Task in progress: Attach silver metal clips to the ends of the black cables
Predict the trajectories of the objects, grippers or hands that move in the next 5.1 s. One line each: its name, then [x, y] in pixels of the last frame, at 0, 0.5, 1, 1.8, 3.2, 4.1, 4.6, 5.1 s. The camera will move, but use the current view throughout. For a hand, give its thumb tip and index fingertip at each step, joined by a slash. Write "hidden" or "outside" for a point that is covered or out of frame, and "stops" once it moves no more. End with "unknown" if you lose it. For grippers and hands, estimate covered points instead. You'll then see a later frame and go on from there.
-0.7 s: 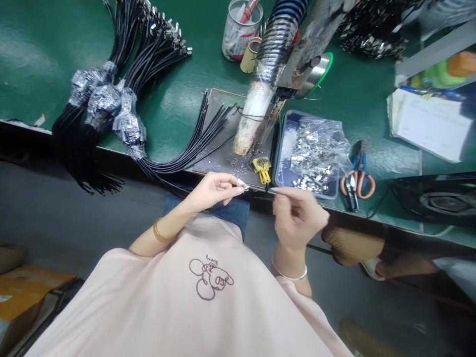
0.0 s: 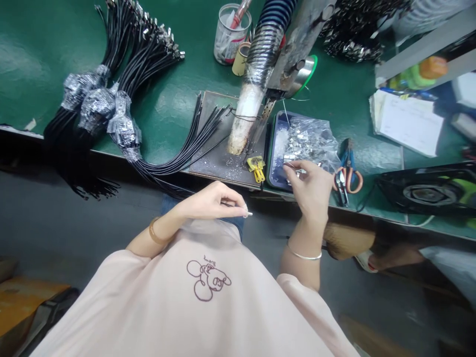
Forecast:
black cable: [176, 194] [175, 191] [180, 191] [178, 193] [183, 187] hidden hidden hidden
silver metal clip: [249, 213] [234, 182] [238, 181] [240, 182] [243, 169] hidden hidden hidden
left hand: [248, 216]/[243, 219] [242, 183]/[230, 185] [239, 183]/[231, 185] [243, 183]/[233, 189] [254, 166]/[239, 171] [241, 227]/[247, 213] unknown
right hand: [282, 168]/[282, 170] [281, 171]/[283, 174] [245, 177]/[241, 185] [245, 179]/[244, 184] [248, 174]/[246, 179] [310, 180]/[312, 186] [291, 178]/[296, 179] [284, 182]/[289, 182]

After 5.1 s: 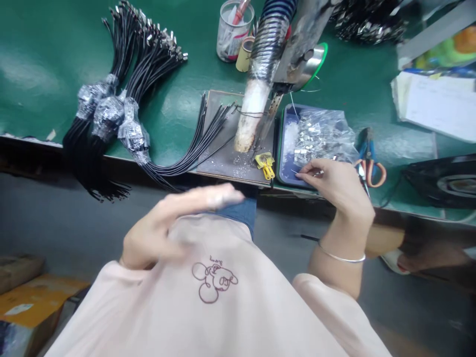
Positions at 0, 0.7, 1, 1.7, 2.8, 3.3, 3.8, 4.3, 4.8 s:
black cable: hidden hidden hidden [183, 177] [188, 189] [188, 189] [188, 191] stops
silver metal clip: hidden hidden hidden [310, 171] [251, 174] [253, 181] stops
right hand: [296, 177]/[302, 178] [300, 174]/[304, 173] [300, 172]/[303, 173] [292, 171]/[297, 175] [258, 174]/[253, 179] [253, 179]/[251, 180] [255, 179]/[255, 184] [253, 175]/[249, 177] [261, 176]/[257, 178]

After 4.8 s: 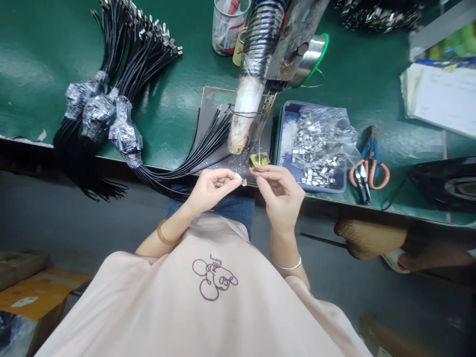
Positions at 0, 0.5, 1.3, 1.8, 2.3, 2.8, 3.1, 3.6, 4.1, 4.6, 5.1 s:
silver metal clip: [244, 182] [246, 183] [246, 175] [246, 170] [246, 166] [245, 166] [246, 166] [246, 167] [243, 170] [246, 168] [246, 164]
left hand: [251, 183]/[240, 189] [249, 183]/[240, 188] [253, 174]/[237, 180] [252, 169]/[241, 174] [254, 165]/[243, 169] [253, 166]/[241, 171] [251, 166]/[241, 171] [248, 170]/[241, 173] [247, 170]/[239, 174] [249, 174]/[242, 173] [244, 170]/[242, 171]

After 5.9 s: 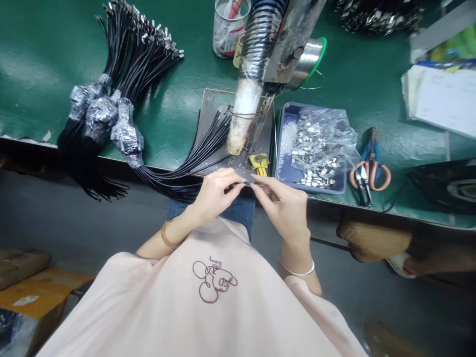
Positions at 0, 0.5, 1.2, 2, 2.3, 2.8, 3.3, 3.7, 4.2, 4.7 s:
silver metal clip: [248, 184] [239, 188] [247, 184] [253, 175] [247, 180] [248, 185] [249, 184] [246, 178] [245, 170] [244, 167]
left hand: [243, 183]/[244, 189] [244, 190]/[237, 193] [253, 187]/[243, 189] [243, 181]/[237, 189] [242, 183]/[236, 190] [243, 187]/[238, 193] [243, 187]/[243, 191] [250, 180]/[244, 182] [248, 170]/[242, 174] [246, 168]/[240, 171]
right hand: [255, 185]/[251, 182] [259, 183]/[256, 186] [291, 162]/[292, 165] [253, 175]/[249, 184] [250, 177]/[248, 190] [253, 177]/[253, 190] [250, 177]/[257, 193] [270, 177]/[272, 173] [250, 174]/[247, 178] [249, 173]/[247, 178]

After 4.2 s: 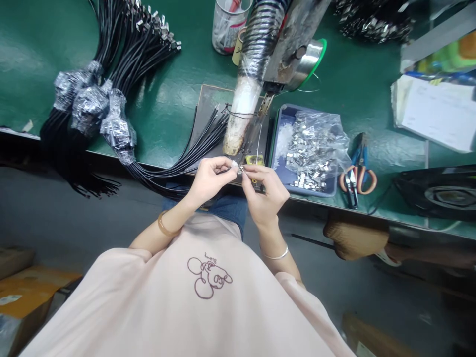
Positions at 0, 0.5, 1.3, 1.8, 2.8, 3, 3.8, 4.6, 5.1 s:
black cable: hidden hidden hidden [169, 179] [170, 196] stops
left hand: [243, 170]/[237, 174] [241, 168]/[235, 171] [225, 185]/[223, 185] [212, 161]/[212, 162] [244, 179]/[233, 183] [247, 184]/[234, 184] [249, 186]/[236, 193] [247, 185]/[235, 189] [240, 181]/[236, 190]
right hand: [245, 174]/[241, 179] [244, 174]/[242, 179] [328, 186]/[329, 182] [297, 178]/[298, 180] [245, 179]/[241, 182] [240, 181]/[238, 182] [258, 181]/[251, 184] [257, 177]/[254, 181] [242, 181]/[238, 184]

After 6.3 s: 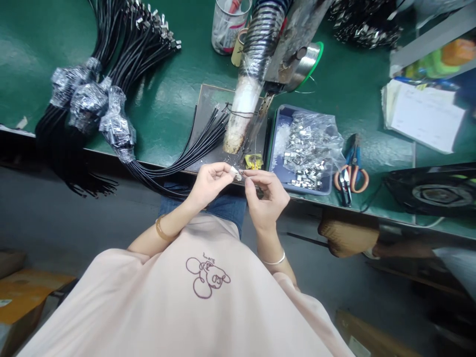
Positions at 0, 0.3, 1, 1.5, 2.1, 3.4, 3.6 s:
silver metal clip: [241, 176] [239, 174] [240, 167] [240, 165] [240, 166] [239, 168] [240, 170]
left hand: [242, 175]/[233, 180] [244, 173]/[234, 179] [244, 166]/[237, 171] [244, 164]/[238, 169] [239, 168]/[237, 172] [237, 169]/[235, 174] [238, 172]/[234, 176]

